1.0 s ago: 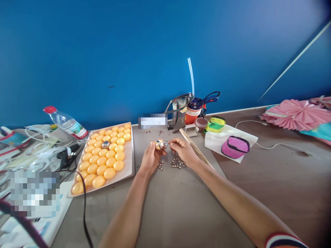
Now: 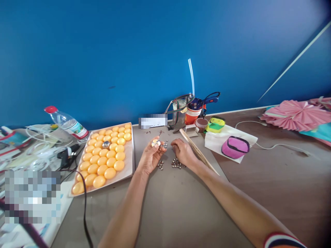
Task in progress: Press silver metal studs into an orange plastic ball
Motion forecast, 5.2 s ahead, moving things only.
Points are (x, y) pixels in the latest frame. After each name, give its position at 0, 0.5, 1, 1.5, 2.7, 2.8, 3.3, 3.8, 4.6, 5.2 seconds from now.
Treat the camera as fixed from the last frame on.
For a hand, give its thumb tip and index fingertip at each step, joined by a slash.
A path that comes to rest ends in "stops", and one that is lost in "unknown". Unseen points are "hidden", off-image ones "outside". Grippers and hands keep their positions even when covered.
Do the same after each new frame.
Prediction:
orange plastic ball with silver studs: (156, 143) (157, 144) (158, 143) (157, 143) (152, 141) (152, 142) (152, 142) (153, 142) (153, 142) (148, 141)
left hand: (159, 145)/(158, 137) (157, 143)/(160, 141) (157, 143)/(158, 139) (156, 143)/(158, 140) (151, 141)/(153, 139) (151, 141)/(152, 139) (152, 141)/(153, 139) (152, 141)/(153, 140) (152, 141)/(153, 139) (149, 140)/(148, 139)
right hand: (175, 145)/(171, 146) (174, 140)/(175, 141) (176, 145)/(175, 142) (176, 142)/(173, 141) (167, 151)/(163, 145) (175, 141)/(170, 140) (174, 143)/(168, 145) (178, 141)/(177, 145) unknown

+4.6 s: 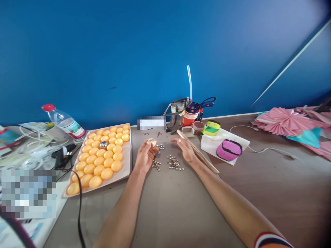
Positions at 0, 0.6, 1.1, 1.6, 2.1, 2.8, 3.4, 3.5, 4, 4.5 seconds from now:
orange plastic ball with silver studs: (152, 143) (146, 142) (149, 142) (159, 145) (147, 142) (155, 145) stops
left hand: (151, 142)/(152, 141) (147, 141)/(146, 140) (150, 143)/(148, 140) (160, 146)/(159, 143) (147, 141)/(147, 141) (156, 144)/(157, 143) stops

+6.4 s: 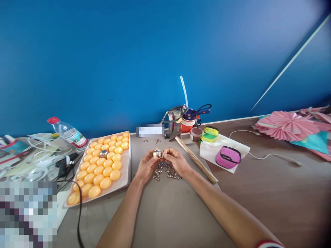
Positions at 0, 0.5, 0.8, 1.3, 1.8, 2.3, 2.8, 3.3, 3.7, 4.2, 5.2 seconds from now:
orange plastic ball with silver studs: (157, 154) (158, 153) (158, 154) (158, 155) (158, 153) (154, 152) (153, 151) (149, 152) (146, 151) (149, 151) (152, 152)
left hand: (157, 157)/(158, 151) (158, 157)/(159, 150) (158, 158)/(159, 150) (160, 158)/(159, 150) (160, 158)/(159, 150) (152, 154)/(155, 148) (151, 153)/(154, 148) (150, 152)/(150, 147) (148, 152)/(148, 147) (151, 153)/(151, 147) (151, 153)/(153, 147)
right hand: (163, 156)/(165, 157) (163, 156)/(164, 157) (163, 157)/(164, 158) (163, 157)/(165, 157) (162, 156)/(165, 157) (169, 155)/(164, 152) (168, 158)/(159, 154) (167, 158)/(161, 156) (166, 159)/(162, 161) (170, 153)/(168, 154) (163, 160)/(161, 163)

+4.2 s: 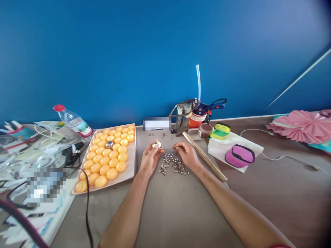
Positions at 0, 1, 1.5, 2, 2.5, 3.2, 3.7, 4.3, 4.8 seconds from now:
orange plastic ball with silver studs: (156, 145) (159, 145) (163, 148) (164, 148) (164, 149) (165, 149) (159, 145) stops
left hand: (158, 146)/(158, 140) (159, 147)/(160, 140) (164, 149)/(164, 143) (166, 151)/(165, 144) (167, 152)/(166, 144) (167, 152)/(166, 144) (162, 148)/(160, 141) (160, 147)/(158, 143) (158, 146)/(156, 140)
right hand: (177, 148)/(175, 149) (170, 155)/(168, 157) (171, 151)/(170, 152) (171, 152)/(170, 153) (171, 152)/(171, 153) (171, 151)/(172, 153) (177, 147)/(176, 147) (180, 151)/(176, 148) (179, 153)/(176, 155)

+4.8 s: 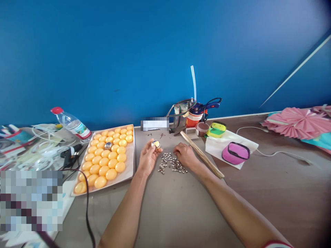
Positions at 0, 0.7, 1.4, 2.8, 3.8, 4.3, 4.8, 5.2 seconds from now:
orange plastic ball with silver studs: (156, 144) (157, 144) (159, 145) (163, 147) (158, 146) stops
right hand: (178, 152)/(175, 154) (175, 147)/(173, 147) (172, 149)/(171, 147) (167, 151)/(168, 152) (170, 155)/(166, 155) (171, 156)/(168, 157) stops

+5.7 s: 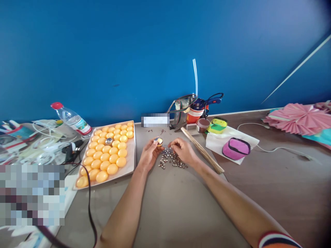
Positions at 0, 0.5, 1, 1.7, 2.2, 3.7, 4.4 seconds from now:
left hand: (157, 142)/(159, 139) (159, 143)/(161, 139) (163, 145)/(164, 140) (164, 146)/(165, 141) (165, 147)/(165, 142) (157, 142)/(159, 139) (159, 143)/(163, 140)

